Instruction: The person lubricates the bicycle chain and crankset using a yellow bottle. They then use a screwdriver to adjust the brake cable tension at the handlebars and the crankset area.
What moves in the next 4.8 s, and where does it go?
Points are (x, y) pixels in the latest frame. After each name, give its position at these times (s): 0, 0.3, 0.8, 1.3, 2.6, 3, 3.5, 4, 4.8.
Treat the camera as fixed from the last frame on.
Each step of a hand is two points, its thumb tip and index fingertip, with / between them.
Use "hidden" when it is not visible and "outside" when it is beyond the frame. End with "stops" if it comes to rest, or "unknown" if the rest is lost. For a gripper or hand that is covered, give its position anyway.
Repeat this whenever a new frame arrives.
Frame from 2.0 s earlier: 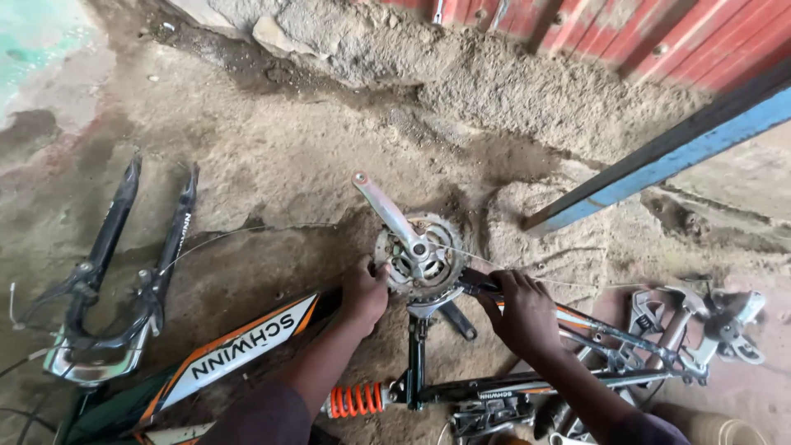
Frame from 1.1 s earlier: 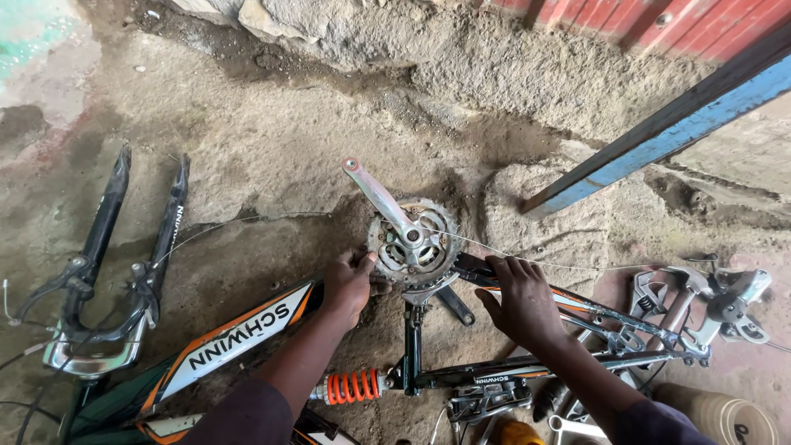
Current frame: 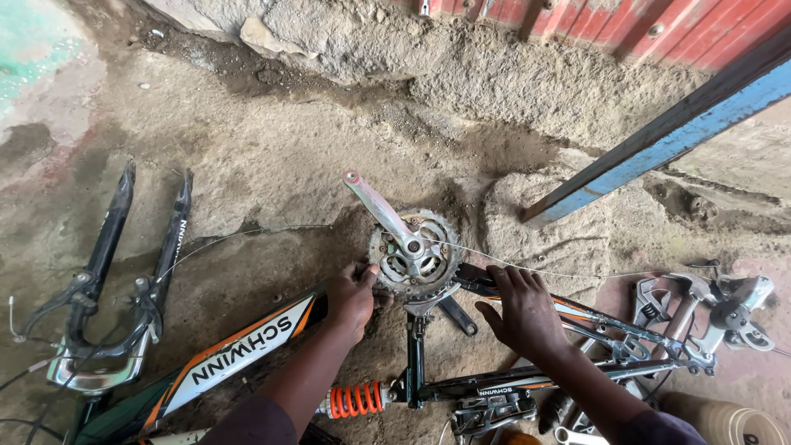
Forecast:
yellow squeeze bottle with red cap: (522, 440) (522, 440) (522, 440) (522, 440) (522, 440) (522, 440) (516, 414) (551, 429) hidden
black cable housing: hidden hidden hidden hidden outside (287, 443) (267, 403) (152, 413) hidden
left hand: (368, 268)/(371, 273) (359, 269)/(363, 273) (379, 268)/(379, 274) outside (265, 439)/(245, 436) (263, 409)/(288, 428) (243, 371)/(266, 387) (111, 381)/(153, 392) unknown
right hand: (483, 308)/(489, 269) (481, 310)/(487, 269) (484, 308)/(492, 269) (413, 379)/(397, 346) outside outside (504, 435)/(542, 416) outside unknown

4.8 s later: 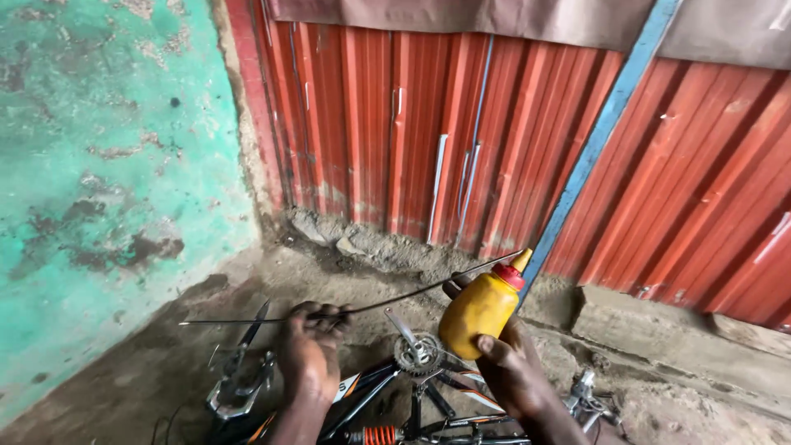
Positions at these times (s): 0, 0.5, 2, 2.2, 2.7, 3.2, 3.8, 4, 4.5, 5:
yellow squeeze bottle with red cap: (480, 311) (472, 320) (479, 321) (491, 296) (465, 315) (486, 303) (478, 302) (472, 303) (476, 300) (488, 285)
black cable housing: (352, 311) (393, 352) (441, 313) (442, 314) (439, 356) (426, 352) (452, 337) (454, 346) (426, 373) (430, 382)
left hand: (309, 312)/(315, 306) (328, 322)/(342, 311) (380, 326)/(401, 314) (386, 334)/(439, 359) (423, 353)/(435, 349) (387, 291)/(400, 293) (426, 287)/(441, 289) (422, 284)/(434, 272) (378, 305)/(379, 299) (424, 306)/(442, 318)
right hand: (480, 344)/(471, 302) (463, 352)/(476, 306) (463, 344)/(472, 306) (481, 313)/(494, 290) (465, 338)/(454, 301) (479, 324)/(494, 295) (480, 329)/(489, 295) (473, 328)/(482, 293) (473, 328)/(482, 292) (507, 288)/(494, 286)

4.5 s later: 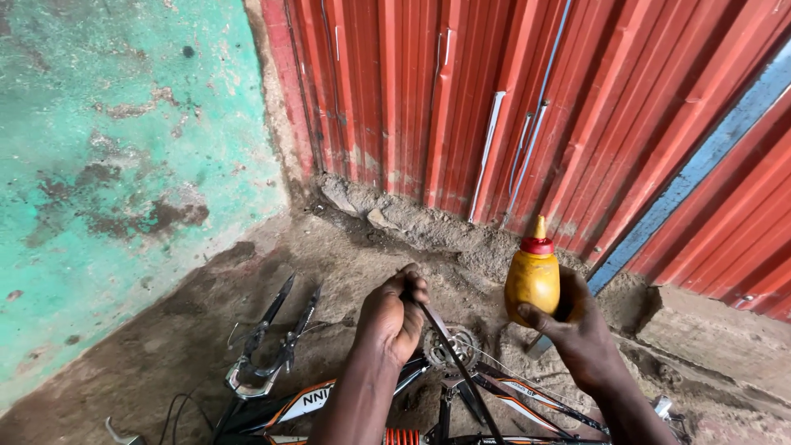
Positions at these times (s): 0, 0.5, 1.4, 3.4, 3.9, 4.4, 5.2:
yellow squeeze bottle with red cap: (533, 281) (553, 264) (596, 252) (486, 315) (506, 301) (516, 303) (557, 291)
black cable housing: (460, 365) (465, 390) (463, 417) hidden hidden hidden outside
left hand: (406, 276)/(408, 270) (463, 289)/(486, 306) (441, 281)/(462, 285) unknown
right hand: (526, 318)/(542, 269) (582, 273)/(561, 266) (631, 242)/(597, 244) (532, 306)/(483, 322) (545, 290)/(493, 305) (557, 298)/(502, 312) (603, 295)/(540, 296)

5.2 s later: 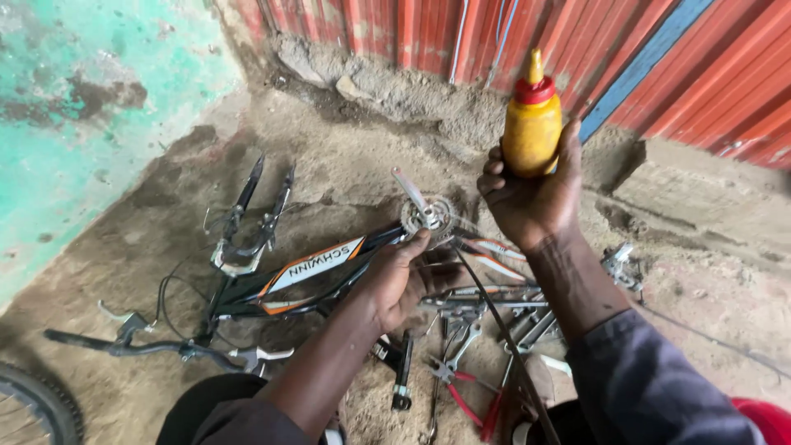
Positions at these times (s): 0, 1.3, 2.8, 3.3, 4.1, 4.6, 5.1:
yellow squeeze bottle with red cap: (531, 127) (546, 119) (578, 72) stops
black cable housing: (497, 321) (418, 287) (422, 302) stops
left hand: (425, 231)/(449, 256) (365, 148)/(397, 140) (455, 165)/(470, 192) stops
right hand: (582, 125)/(514, 135) (587, 96)/(552, 114) (610, 58)/(593, 45) stops

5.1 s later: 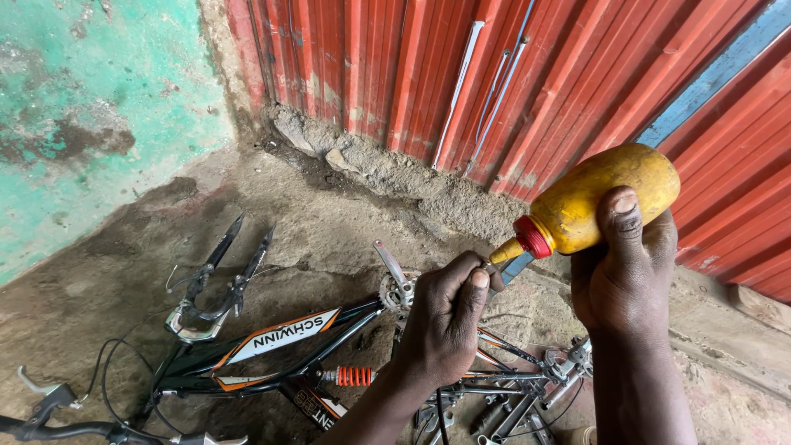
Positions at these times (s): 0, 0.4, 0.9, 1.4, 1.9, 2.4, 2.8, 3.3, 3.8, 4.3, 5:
yellow squeeze bottle with red cap: (598, 200) (598, 200) (601, 200) (600, 198) (589, 202) (590, 203) (590, 202) (590, 202) (591, 203) (595, 202) (671, 252)
black cable housing: (441, 417) (441, 416) (442, 417) (443, 417) (441, 417) (442, 417) (442, 417) (440, 419) (439, 418) (440, 418) (340, 330)
left hand: (485, 274)/(494, 298) (486, 273)/(494, 298) (488, 274)/(496, 296) (485, 274)/(495, 297) (487, 273)/(496, 296) (488, 274)/(497, 298) (488, 274)/(497, 297) (485, 275)/(496, 297) (487, 277)/(496, 298) (490, 277)/(497, 299) (255, 207)/(268, 200)
right hand: (629, 198)/(607, 179) (629, 198)/(608, 177) (631, 199)/(608, 177) (632, 197)/(609, 176) (626, 193)/(592, 180) (627, 196)/(595, 183) (624, 196)/(599, 181) (627, 196)/(601, 180) (627, 197)/(603, 180) (632, 199)/(606, 183) (723, 248)/(693, 224)

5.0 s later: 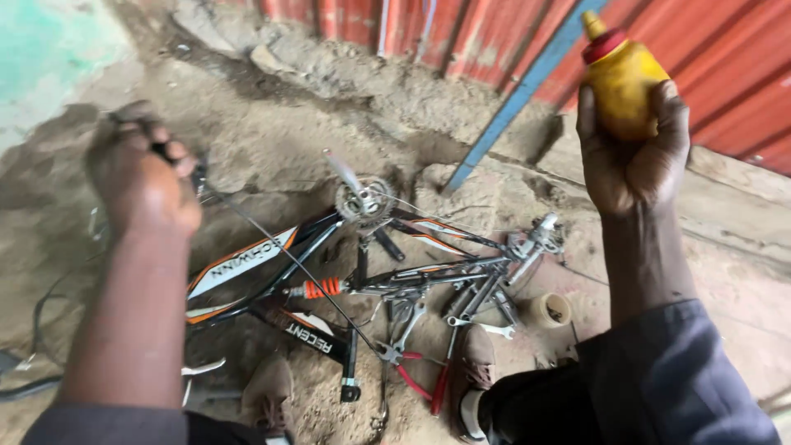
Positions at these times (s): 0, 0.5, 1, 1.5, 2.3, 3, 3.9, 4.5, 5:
yellow squeeze bottle with red cap: (623, 84) (511, 132) (464, 177) (454, 203) (454, 203) (454, 203) hidden hidden hidden
black cable housing: (284, 251) (293, 173) (235, 226) (262, 171) (215, 310) (241, 292) (248, 258) (398, 226) (306, 262)
thin steel inner cable: (414, 208) (414, 208) (414, 208) (414, 208) (399, 197) (387, 145) (409, 121) (427, 179) (354, 161)
left hand: (138, 120)/(152, 107) (269, 106)/(276, 96) (199, 189)/(204, 193) (224, 140)/(231, 128) (183, 138)/(183, 110) (261, 143)/(272, 129) (233, 124)/(245, 116) (443, 234)/(424, 238) (308, 127)/(317, 142)
right hand: (671, 88)/(641, 73) (507, 161)/(504, 154) (465, 218)/(474, 201) (464, 234)/(478, 238) (407, 197)/(401, 194) (429, 163)/(426, 168) (426, 123)/(413, 127) (434, 113)/(414, 101) (401, 151)/(391, 175)

